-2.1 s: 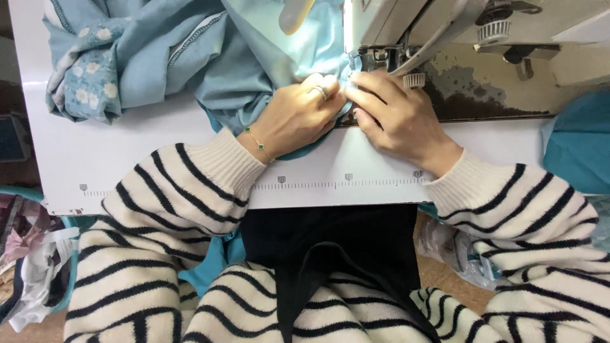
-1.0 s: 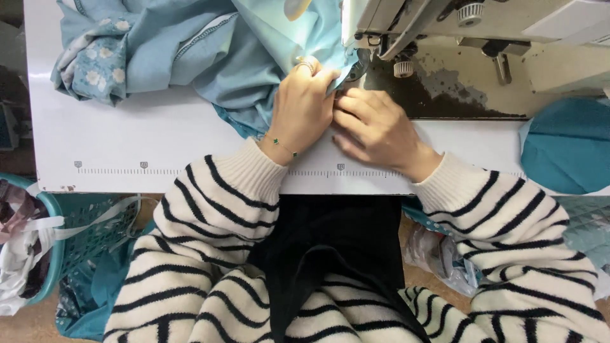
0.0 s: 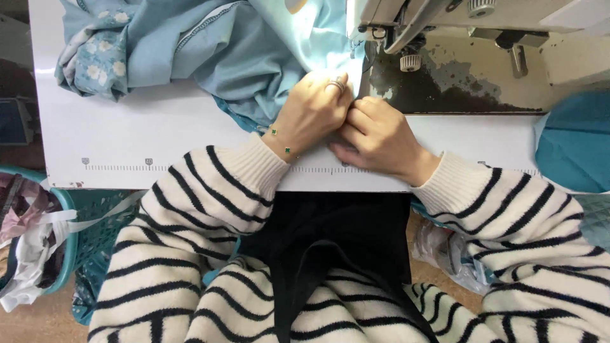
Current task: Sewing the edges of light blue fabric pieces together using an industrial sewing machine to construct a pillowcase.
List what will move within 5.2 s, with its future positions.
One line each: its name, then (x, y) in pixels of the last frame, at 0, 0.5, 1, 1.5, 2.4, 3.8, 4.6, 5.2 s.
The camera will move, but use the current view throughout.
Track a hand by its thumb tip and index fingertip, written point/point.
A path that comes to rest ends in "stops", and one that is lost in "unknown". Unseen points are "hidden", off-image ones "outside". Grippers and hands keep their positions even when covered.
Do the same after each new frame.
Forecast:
light blue pillowcase fabric with floral trim and teal backing: (217, 50) (220, 47) (216, 42) (202, 55) (206, 79) (208, 64) (203, 65) (201, 66)
left hand: (345, 87)/(342, 92) (344, 91)/(346, 92) (332, 130)/(338, 92) (342, 119)/(330, 87) (288, 164)/(282, 141) (335, 83)/(310, 95) (313, 93)/(295, 93) (319, 89)/(298, 95)
right hand: (329, 140)/(339, 127) (331, 139)/(341, 129) (339, 124)/(343, 105) (344, 110)/(348, 92) (332, 117)/(326, 111) (336, 124)/(342, 122) (333, 81)/(341, 88) (359, 99)/(366, 111)

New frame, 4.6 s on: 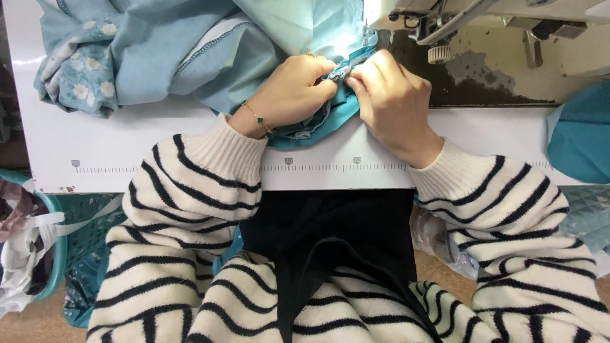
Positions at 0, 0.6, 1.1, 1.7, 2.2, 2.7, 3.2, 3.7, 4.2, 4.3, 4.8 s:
light blue pillowcase fabric with floral trim and teal backing: (210, 55) (206, 56) (205, 56) (207, 61) (206, 57) (206, 55) (211, 49) (219, 47) (230, 46) stops
left hand: (326, 85)/(309, 86) (334, 80)/(312, 88) (337, 82)/(307, 88) (333, 77)/(307, 82) (339, 88)/(315, 85) (334, 87)/(315, 83) (359, 90)/(340, 78) (346, 83)/(358, 68) (347, 86)/(349, 65) (343, 90)/(352, 69) (350, 81)/(349, 91)
right hand: (349, 72)/(359, 79) (384, 93)/(389, 105) (360, 100)/(366, 109) (343, 110)/(348, 114) (351, 92)/(365, 98) (371, 128)/(384, 136) (385, 168)/(407, 170) (351, 125)/(362, 107) (360, 113)/(362, 106) (358, 110)/(363, 107) (358, 120)/(370, 118)

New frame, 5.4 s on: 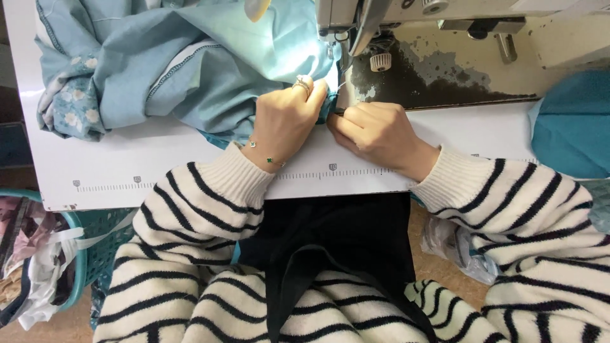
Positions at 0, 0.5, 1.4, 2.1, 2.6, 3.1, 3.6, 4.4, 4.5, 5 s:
light blue pillowcase fabric with floral trim and teal backing: (195, 69) (196, 68) (176, 66) (177, 70) (175, 70) (172, 70) (172, 72) (172, 73) (173, 73) (167, 71)
left hand: (313, 86)/(316, 94) (320, 94)/(320, 98) (310, 125)/(325, 98) (323, 108)/(325, 79) (321, 109)/(310, 89) (302, 96)/(301, 96) (298, 94)/(302, 94) (300, 100)/(307, 91) (300, 100)/(313, 90) (303, 105)/(299, 96)
right hand: (328, 129)/(339, 127) (328, 129)/(340, 125) (331, 122)/(333, 122) (347, 89)/(347, 90) (351, 110)/(363, 123) (452, 147)/(442, 168) (334, 76)/(331, 89) (368, 176)/(366, 186) (377, 181)/(377, 187) (328, 122)/(327, 100)

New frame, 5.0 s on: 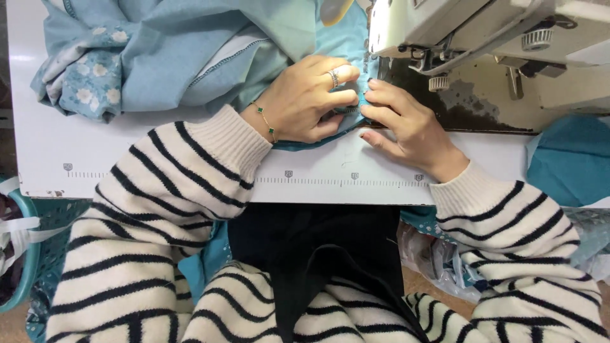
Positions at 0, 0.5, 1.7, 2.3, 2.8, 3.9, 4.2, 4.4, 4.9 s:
light blue pillowcase fabric with floral trim and teal backing: (208, 59) (209, 58) (234, 85) (213, 73) (214, 67) (215, 48) stops
left hand: (342, 113)/(342, 103) (346, 106)/(346, 84) (41, 90)/(68, 55) (333, 133)/(337, 124) (333, 121)/(334, 119) (344, 101)/(337, 96) (335, 103)/(331, 113) (340, 116)/(326, 124) (350, 94)/(392, 95)
right hand: (361, 132)/(364, 111) (367, 118)/(366, 102) (373, 139)/(381, 148) (368, 119)/(367, 133) (351, 208)/(357, 196) (365, 93)/(364, 88) (356, 102)/(358, 109) (359, 112)/(361, 113) (374, 110)/(379, 118)

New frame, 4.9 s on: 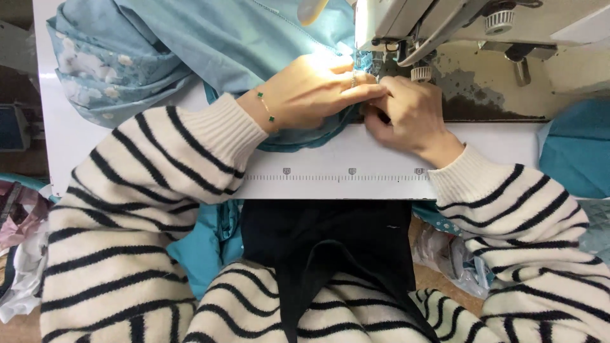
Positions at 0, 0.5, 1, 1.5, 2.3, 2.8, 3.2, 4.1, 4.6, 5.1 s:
light blue pillowcase fabric with floral trim and teal backing: (212, 52) (211, 49) (215, 30) (210, 44) (205, 40) (202, 44) (209, 49) (206, 63) stops
left hand: (342, 91)/(382, 90) (344, 69)/(334, 79) (330, 55)/(319, 69) (338, 82)/(338, 91) (306, 163)/(307, 93) (322, 75)/(331, 81) (339, 90)/(341, 84) (327, 97)/(340, 87) (326, 101)/(342, 88) (337, 93)/(336, 95)
right hand: (370, 106)/(376, 113) (361, 92)/(365, 101) (361, 112)/(371, 109) (341, 122)/(356, 123) (321, 146)/(315, 120) (351, 133)/(349, 118) (361, 103)/(363, 101) (342, 124)/(343, 118) (354, 161)/(359, 161) (336, 151)/(339, 134)

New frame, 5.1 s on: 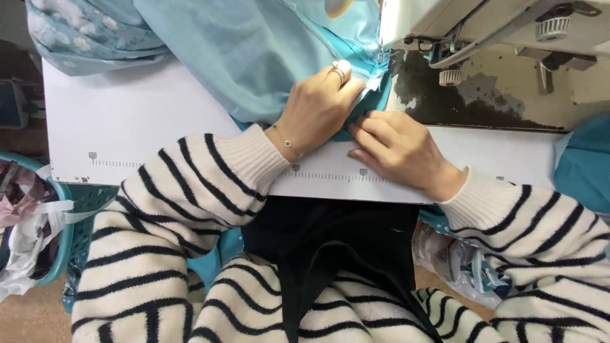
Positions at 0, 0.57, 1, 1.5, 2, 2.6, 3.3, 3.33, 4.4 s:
light blue pillowcase fabric with floral trim and teal backing: (219, 50) (230, 34) (228, 33) (221, 34) (219, 43) (221, 48) (228, 51) (228, 52) (233, 59)
left hand: (352, 88)/(351, 91) (375, 86)/(361, 97) (373, 84)/(371, 91) (370, 88)/(366, 99) (365, 89)/(373, 92) (365, 83)/(378, 74) (364, 98)/(364, 100) (364, 100)/(364, 100) (327, 144)/(328, 130)
right hand: (348, 149)/(352, 131) (365, 132)/(361, 124) (414, 69)/(397, 72) (397, 86)/(385, 74) (400, 78)/(389, 75) (402, 76)/(390, 59) (384, 111)/(385, 113) (385, 109)/(386, 112) (401, 99)/(393, 101)

